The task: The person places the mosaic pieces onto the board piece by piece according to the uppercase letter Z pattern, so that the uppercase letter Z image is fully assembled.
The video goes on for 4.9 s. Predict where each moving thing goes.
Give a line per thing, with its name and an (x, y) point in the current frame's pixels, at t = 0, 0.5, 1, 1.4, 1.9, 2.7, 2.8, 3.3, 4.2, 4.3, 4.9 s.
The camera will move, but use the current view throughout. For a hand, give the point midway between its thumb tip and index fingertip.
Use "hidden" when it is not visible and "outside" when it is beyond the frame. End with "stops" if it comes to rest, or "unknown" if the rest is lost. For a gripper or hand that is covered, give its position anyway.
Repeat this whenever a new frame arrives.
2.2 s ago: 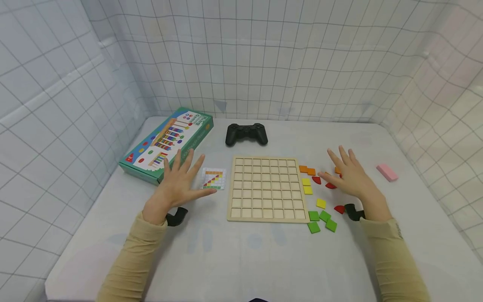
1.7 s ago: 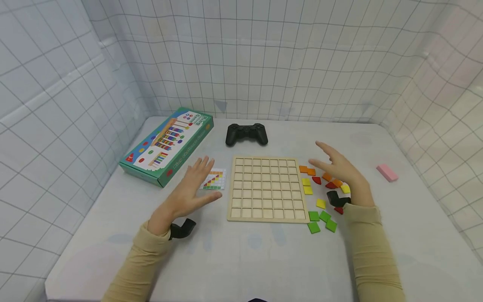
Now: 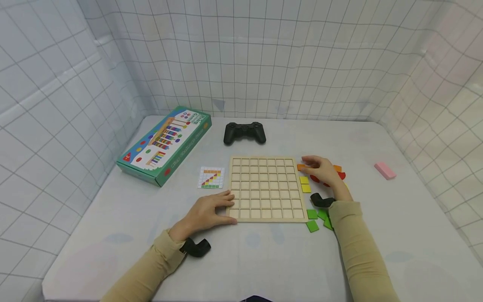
orange square tile: (301, 168) (301, 168) (303, 166) (298, 161) (269, 155) (245, 166) stops
right hand: (293, 163) (293, 164) (295, 164) (290, 158) (263, 149) (238, 160) (238, 161) (238, 164) (275, 143) (285, 142) (306, 148)

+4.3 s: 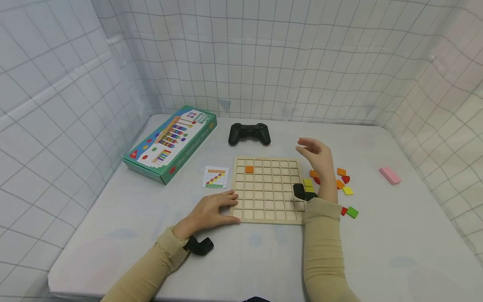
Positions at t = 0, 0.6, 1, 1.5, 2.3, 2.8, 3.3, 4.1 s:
right hand: (290, 144) (311, 150) (312, 155) (309, 161) (307, 168) stops

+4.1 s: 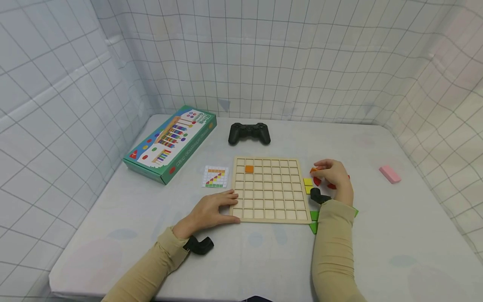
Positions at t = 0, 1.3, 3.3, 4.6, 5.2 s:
orange square tile: (313, 170) (259, 165) (258, 169) stops
right hand: (305, 168) (254, 159) (314, 143) (323, 159) (323, 167)

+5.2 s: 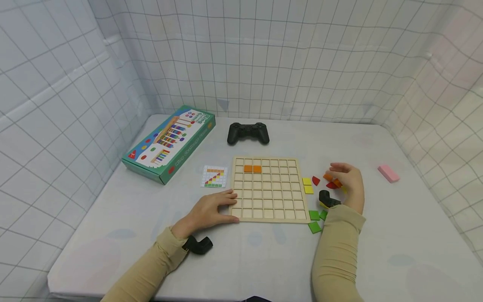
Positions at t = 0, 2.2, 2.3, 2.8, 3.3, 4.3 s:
orange square tile: (328, 177) (299, 153) (292, 152) (269, 164) (266, 170) (266, 170)
right hand: (322, 167) (293, 150) (286, 150) (262, 160) (262, 160) (316, 142)

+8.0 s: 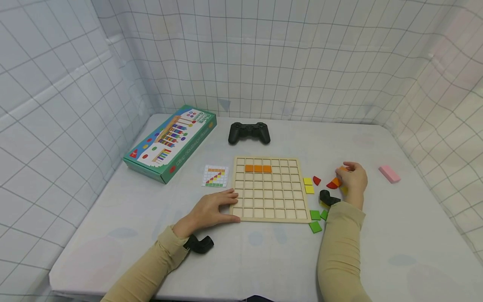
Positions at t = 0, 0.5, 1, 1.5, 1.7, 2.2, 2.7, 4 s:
orange square tile: hidden (336, 162) (307, 156) (282, 163) (278, 166) (276, 170) stops

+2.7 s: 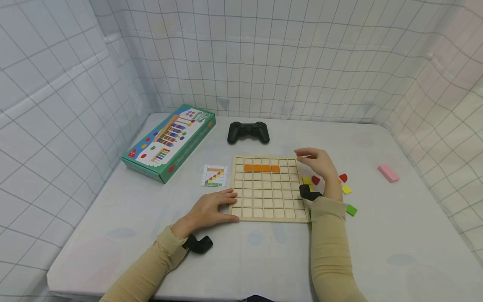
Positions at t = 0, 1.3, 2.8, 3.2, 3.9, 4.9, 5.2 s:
orange square tile: (336, 181) (336, 181) (336, 181) (336, 181) (336, 179) (323, 168) (306, 162)
right hand: (289, 155) (329, 162) (330, 174) (328, 176) (328, 176) (316, 167) (300, 160)

